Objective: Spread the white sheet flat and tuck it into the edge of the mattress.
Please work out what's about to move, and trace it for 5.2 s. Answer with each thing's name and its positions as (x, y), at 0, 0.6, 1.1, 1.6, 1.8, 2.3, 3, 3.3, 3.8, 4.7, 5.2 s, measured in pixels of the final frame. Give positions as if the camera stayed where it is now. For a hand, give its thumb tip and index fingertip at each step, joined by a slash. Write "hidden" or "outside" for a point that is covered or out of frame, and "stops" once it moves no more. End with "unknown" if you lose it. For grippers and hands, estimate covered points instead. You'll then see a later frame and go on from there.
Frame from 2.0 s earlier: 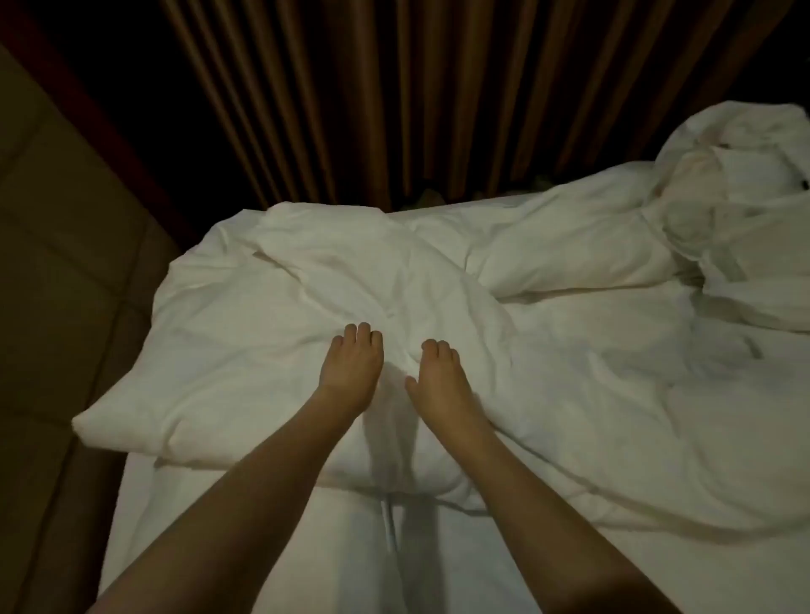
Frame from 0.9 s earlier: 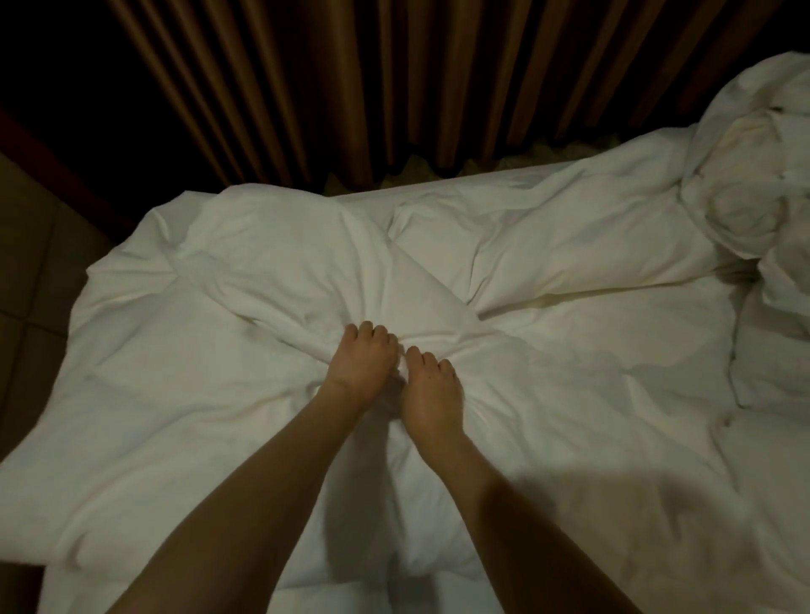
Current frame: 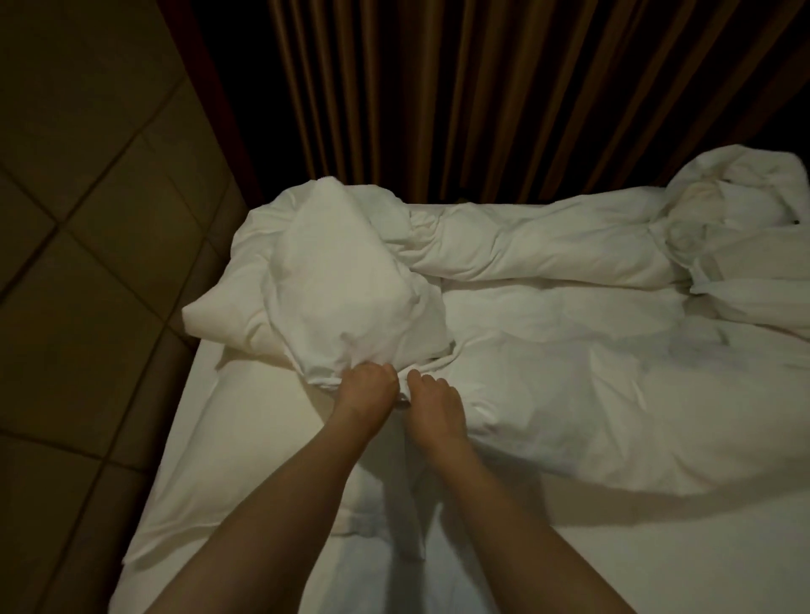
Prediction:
white duvet: (519, 329) (580, 453) (537, 479) (517, 498) (523, 528) outside outside (446, 582) (543, 510) (573, 414) (559, 412)
left hand: (389, 379)/(379, 372) (399, 534)/(378, 516) (323, 586)/(325, 560) outside/(282, 560) outside/(240, 559) outside outside outside outside (587, 575)/(567, 524) (588, 561)/(589, 554)
right hand: (416, 390)/(410, 380) (427, 567)/(425, 528) (340, 590)/(333, 552) outside/(329, 588) outside/(292, 609) outside outside outside outside (614, 588)/(590, 530) (619, 534)/(609, 537)

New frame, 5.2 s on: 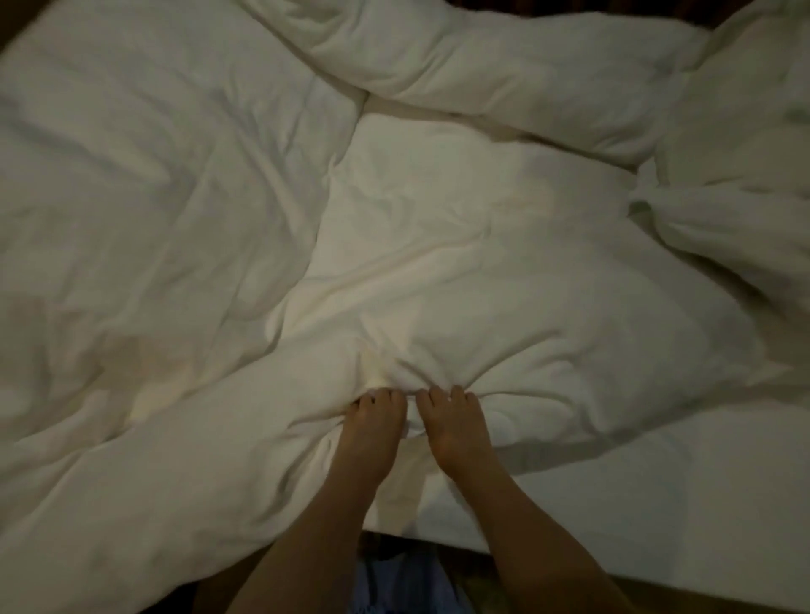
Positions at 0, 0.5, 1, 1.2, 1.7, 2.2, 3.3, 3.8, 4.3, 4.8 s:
white duvet: (405, 253) (452, 319) (456, 478) (471, 561) (504, 547) (697, 493) (627, 376) (733, 461) outside outside
left hand: (388, 435)/(388, 426) outside/(450, 605) outside outside outside outside (700, 546)/(683, 528) outside outside outside
right hand: (432, 413)/(426, 417) (510, 612)/(504, 583) outside outside outside outside (730, 549)/(727, 538) outside outside outside

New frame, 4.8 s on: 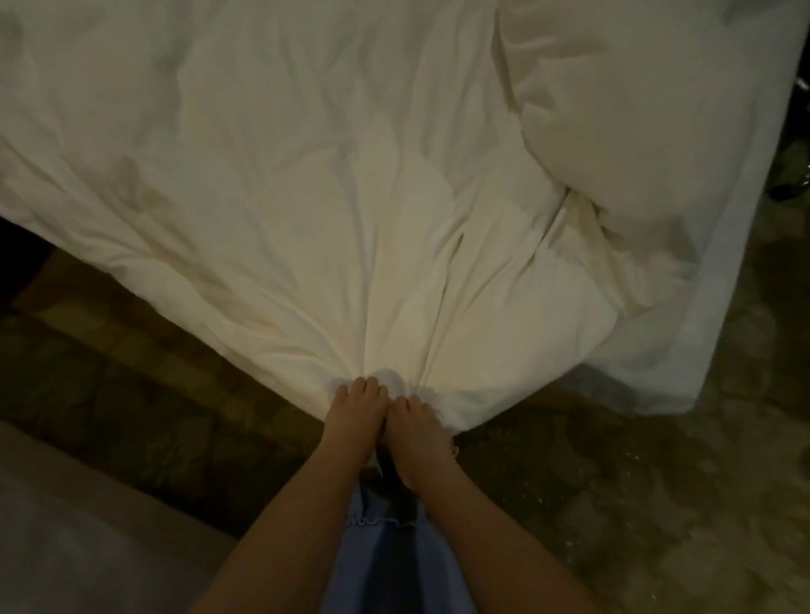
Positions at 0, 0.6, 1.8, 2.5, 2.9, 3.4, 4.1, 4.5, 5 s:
white duvet: (354, 152) (414, 42) (448, 64) (510, 104) (537, 104) (524, 158) (517, 100) stops
left hand: (374, 409)/(378, 387) (577, 309)/(549, 252) (674, 221)/(668, 207) (750, 359)/(726, 340) outside/(809, 399) outside/(775, 532) outside outside outside
right hand: (391, 437)/(396, 421) (593, 283)/(568, 242) (681, 157)/(669, 169) (808, 340)/(781, 327) outside outside outside outside outside

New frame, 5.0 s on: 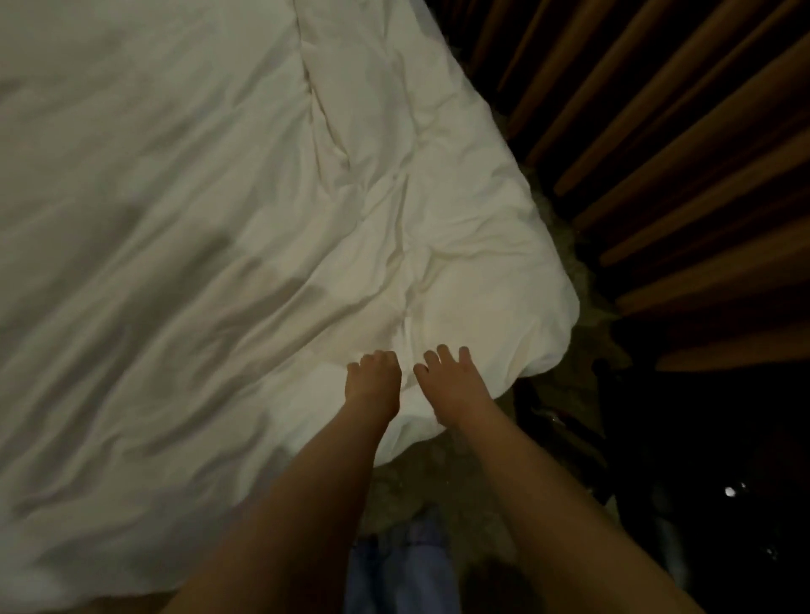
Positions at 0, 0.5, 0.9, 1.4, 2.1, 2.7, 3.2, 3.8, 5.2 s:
white duvet: (228, 228) (296, 273) (290, 272) (274, 231) (299, 270) (306, 261) (305, 292) (302, 287) (334, 253)
left hand: (385, 387)/(384, 356) (471, 379)/(444, 344) (453, 363)/(446, 359) (498, 381)/(490, 374) (568, 505)/(553, 484) (545, 456)/(532, 447) (561, 487)/(546, 479) (577, 509)/(557, 488) (673, 400)/(658, 384)
right hand: (433, 398)/(419, 361) (486, 398)/(465, 359) (475, 357)/(468, 347) (527, 368)/(512, 360) (578, 449)/(563, 441) (588, 461)/(576, 449) (590, 479)/(573, 466) (595, 475)/(580, 462) (677, 411)/(670, 384)

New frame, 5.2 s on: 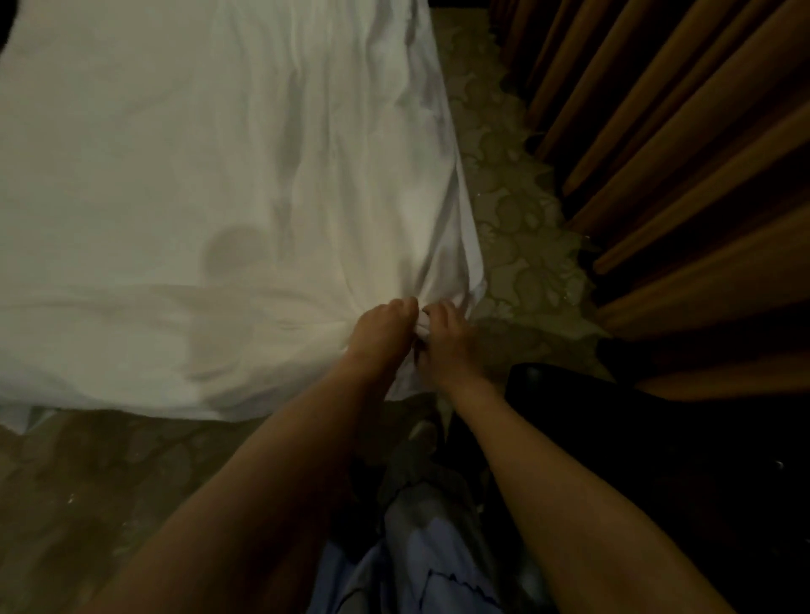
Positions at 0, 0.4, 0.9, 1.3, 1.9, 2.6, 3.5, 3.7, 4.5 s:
white duvet: (228, 177) (236, 165) (253, 153) (278, 95) (282, 67) (375, 8) (427, 50) (439, 39) (465, 24)
left hand: (410, 324)/(406, 309) (400, 313)/(397, 300) (447, 304)/(478, 260) (399, 221)/(395, 214) (429, 176)/(423, 167) (477, 175)/(458, 166) (534, 236)/(498, 224) (537, 241)/(517, 240) (559, 192)/(533, 183)
right hand: (421, 341)/(426, 315) (401, 317)/(428, 294) (440, 293)/(436, 273) (420, 287)/(448, 248) (456, 190)/(455, 163) (497, 177)/(487, 160) (519, 241)/(499, 241) (536, 238)/(514, 232) (568, 167)/(530, 168)

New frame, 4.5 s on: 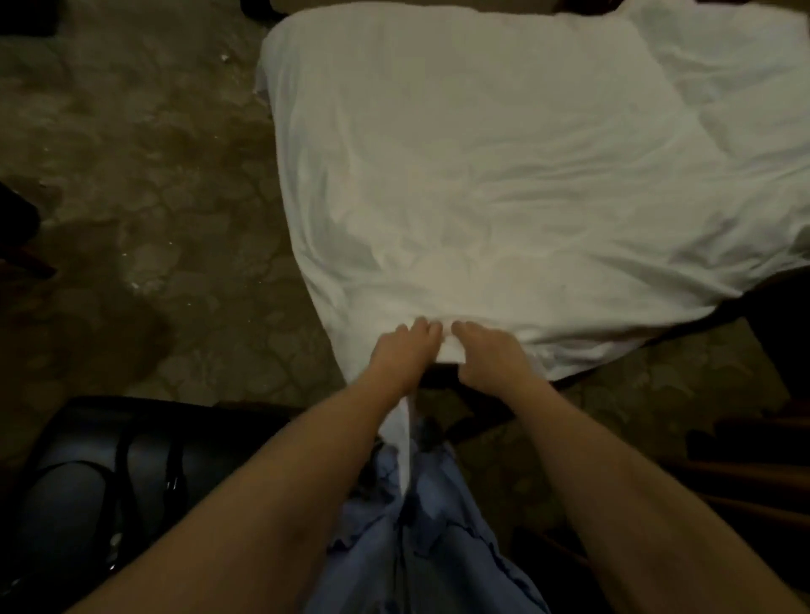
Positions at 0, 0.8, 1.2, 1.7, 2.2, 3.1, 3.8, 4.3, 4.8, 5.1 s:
white duvet: (532, 177) (517, 196) (517, 229) (584, 225) (613, 199) (677, 184) (693, 208) (724, 204) (749, 208) (779, 198)
left hand: (426, 349)/(430, 320) (398, 427)/(393, 416) (397, 452)/(393, 438) (413, 402)/(407, 383) (507, 371)/(502, 348) (586, 345)/(592, 295) (579, 374)/(570, 355) (632, 344)/(631, 320) (673, 333)/(665, 300) (725, 304)/(718, 294)
right hand: (461, 359)/(451, 319) (427, 432)/(429, 416) (433, 451)/(430, 441) (490, 410)/(488, 374) (527, 378)/(523, 359) (633, 326)/(620, 313) (644, 381)/(629, 369) (655, 365)/(653, 339) (706, 313)/(695, 312) (732, 315)/(723, 302)

